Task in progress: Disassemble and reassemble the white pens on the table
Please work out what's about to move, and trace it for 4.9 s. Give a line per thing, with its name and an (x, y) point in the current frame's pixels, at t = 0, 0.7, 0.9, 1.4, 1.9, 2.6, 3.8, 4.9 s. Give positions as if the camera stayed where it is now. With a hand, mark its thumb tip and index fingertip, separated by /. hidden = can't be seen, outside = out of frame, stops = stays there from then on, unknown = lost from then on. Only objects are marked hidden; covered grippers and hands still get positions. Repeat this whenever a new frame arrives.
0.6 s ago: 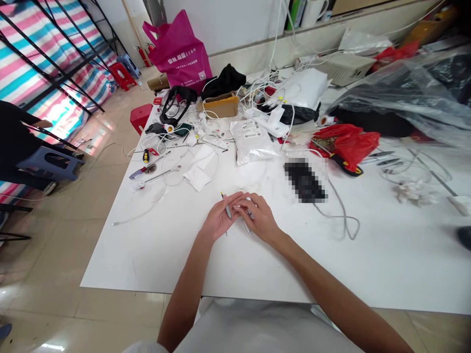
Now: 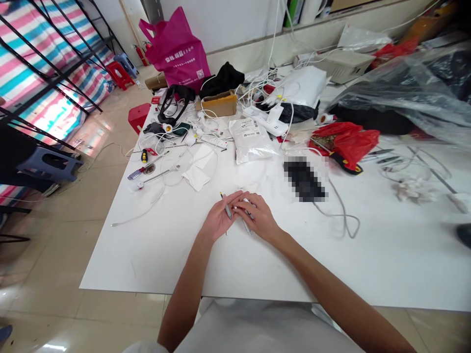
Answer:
left hand: (227, 194)/(243, 192) (235, 198)/(240, 188) (236, 199)/(240, 190) (235, 199)/(240, 198) (229, 195)/(237, 194) (238, 201)/(243, 196) (228, 194)/(235, 190) (235, 197)/(244, 193)
right hand: (239, 209)/(233, 208) (242, 206)/(235, 203) (242, 206)/(235, 203) (245, 205)/(237, 196) (240, 210)/(238, 203) (236, 213)/(231, 206) (244, 207)/(239, 199) (237, 212)/(231, 208)

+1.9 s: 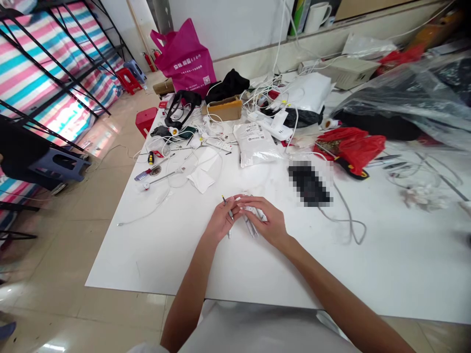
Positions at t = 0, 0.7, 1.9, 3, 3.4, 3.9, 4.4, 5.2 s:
left hand: (234, 197)/(242, 196) (243, 204)/(248, 199) (233, 196)/(240, 193) (240, 200)/(249, 196) (239, 199)/(247, 194) (230, 196)/(237, 191) (240, 200)/(249, 196) (238, 199)/(247, 194)

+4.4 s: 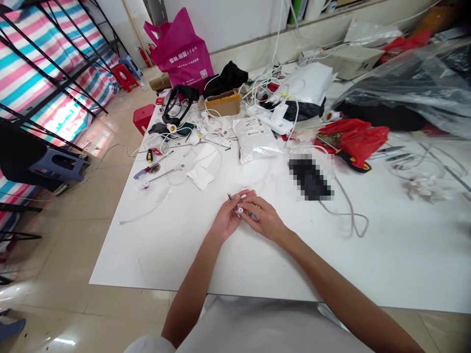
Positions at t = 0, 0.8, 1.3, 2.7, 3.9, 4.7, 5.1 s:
white pen barrel: (240, 210) (242, 210) (268, 187) (249, 199) (244, 199) (250, 195) (259, 197)
gray pen grip with refill: (235, 207) (234, 209) (230, 208) (221, 201) (223, 204) (226, 208) (229, 212)
left hand: (240, 196)/(249, 191) (238, 194)/(247, 190) (233, 193)/(237, 194) (233, 194)/(232, 196) (234, 196)/(235, 199) (229, 192)/(239, 187) (229, 190)/(243, 189)
right hand: (243, 212)/(237, 209) (243, 211)/(237, 208) (261, 190)/(258, 188) (245, 199)/(248, 199) (245, 198)/(242, 198) (252, 194)/(252, 194) (250, 199)/(257, 196)

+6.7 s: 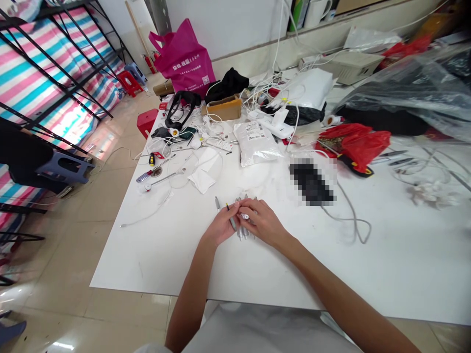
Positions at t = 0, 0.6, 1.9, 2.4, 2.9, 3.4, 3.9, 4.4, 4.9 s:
white pen barrel: (245, 217) (247, 205) (248, 202) (248, 201) (247, 204) (248, 203) (253, 203) (256, 200) (261, 196)
gray pen grip with refill: (233, 223) (229, 208) (226, 205) hidden hidden hidden (225, 209) (227, 209) (239, 207)
left hand: (240, 203)/(249, 204) (240, 194)/(247, 185) (238, 204)/(242, 204) (240, 204)/(244, 201) (240, 205)/(245, 203) (240, 205)/(243, 202) (238, 205)/(241, 200) (242, 206)/(242, 201) (248, 210)/(250, 200)
right hand: (242, 216)/(238, 214) (246, 207)/(245, 204) (251, 205)/(245, 202) (251, 205)/(243, 200) (251, 207)/(242, 202) (249, 207)/(244, 199) (252, 205)/(250, 204) (253, 201)/(253, 197) (259, 194)/(258, 194)

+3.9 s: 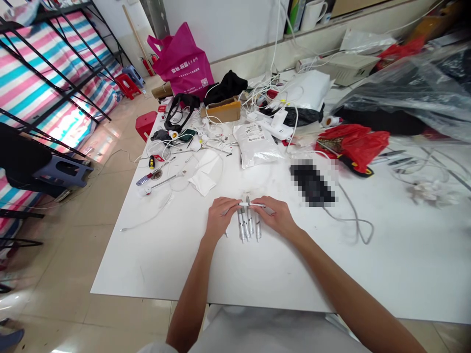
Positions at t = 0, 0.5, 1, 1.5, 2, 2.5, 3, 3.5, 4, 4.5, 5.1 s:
white pen barrel: (255, 205) (258, 201) (263, 197) (264, 200) (265, 196) (288, 190) (287, 191) (284, 188) (256, 215) (250, 218) (273, 194)
gray pen grip with refill: (227, 211) (229, 211) (241, 209) (243, 208) (245, 205) (267, 205) (266, 207) (267, 199) hidden hidden (256, 205)
left hand: (240, 207)/(243, 202) (244, 208)/(244, 203) (250, 212)/(252, 201) (249, 209)/(252, 205) (246, 209)/(250, 205) (238, 202)/(240, 197) (217, 194)/(231, 188) (222, 193)/(254, 196) (226, 193)/(255, 202) (229, 193)/(258, 199) (236, 198)/(256, 200)
right hand: (254, 207)/(252, 206) (255, 203)/(255, 199) (261, 196)/(260, 196) (257, 200)/(266, 202) (263, 195)/(261, 194) (306, 176)/(290, 195) (301, 179)/(293, 197) (282, 187)/(276, 190) (247, 217)/(243, 213) (248, 218)/(239, 214) (262, 198)/(261, 197)

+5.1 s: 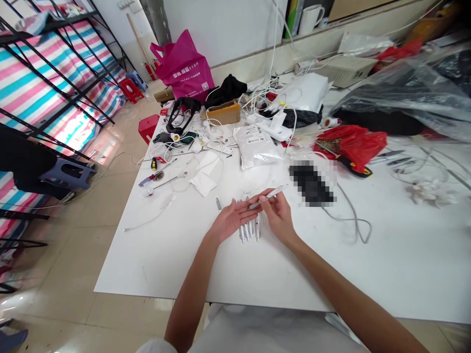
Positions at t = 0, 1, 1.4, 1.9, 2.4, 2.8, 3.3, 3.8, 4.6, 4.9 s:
white pen barrel: (272, 194) (276, 204) (274, 207) (277, 205) (283, 196) (271, 196) (265, 229) (253, 232) (274, 211) (274, 211)
gray pen grip with refill: (255, 205) (255, 212) (254, 214) (257, 212) (260, 207) (251, 200) (256, 212) (245, 216) (264, 198) (265, 197)
white pen with gray grip: (219, 205) (219, 205) (219, 205) (219, 205) (219, 205) (219, 205) (224, 218) (239, 209) (252, 227) (253, 225)
white pen with gray grip: (241, 233) (241, 233) (241, 233) (241, 233) (241, 233) (241, 233) (241, 233) (244, 229) (247, 223) (250, 217)
white pen with gray grip: (246, 231) (246, 231) (246, 231) (246, 231) (246, 231) (246, 231) (246, 231) (245, 226) (243, 219) (247, 210)
white pen with gray grip: (250, 228) (250, 228) (250, 228) (250, 228) (250, 228) (250, 228) (250, 228) (244, 209) (257, 219) (259, 216)
white pen with gray grip: (258, 226) (258, 226) (258, 226) (258, 226) (258, 226) (258, 226) (258, 226) (239, 216) (254, 218) (255, 211)
left hand: (235, 198)/(255, 200) (232, 195)/(259, 206) (233, 196)/(260, 208) (232, 196)/(258, 205) (230, 195)/(256, 202) (235, 203)/(240, 196) (227, 205)/(223, 202) (243, 209)/(243, 203) (268, 230)/(270, 211) (267, 229)/(269, 212)
right hand: (261, 198)/(260, 197) (302, 193)/(277, 216) (288, 202)/(270, 219) (292, 196)/(273, 217) (303, 186)/(284, 205) (265, 192)/(256, 198) (263, 234)/(258, 214) (249, 234)/(244, 215) (273, 222)/(265, 207) (274, 221)/(266, 205)

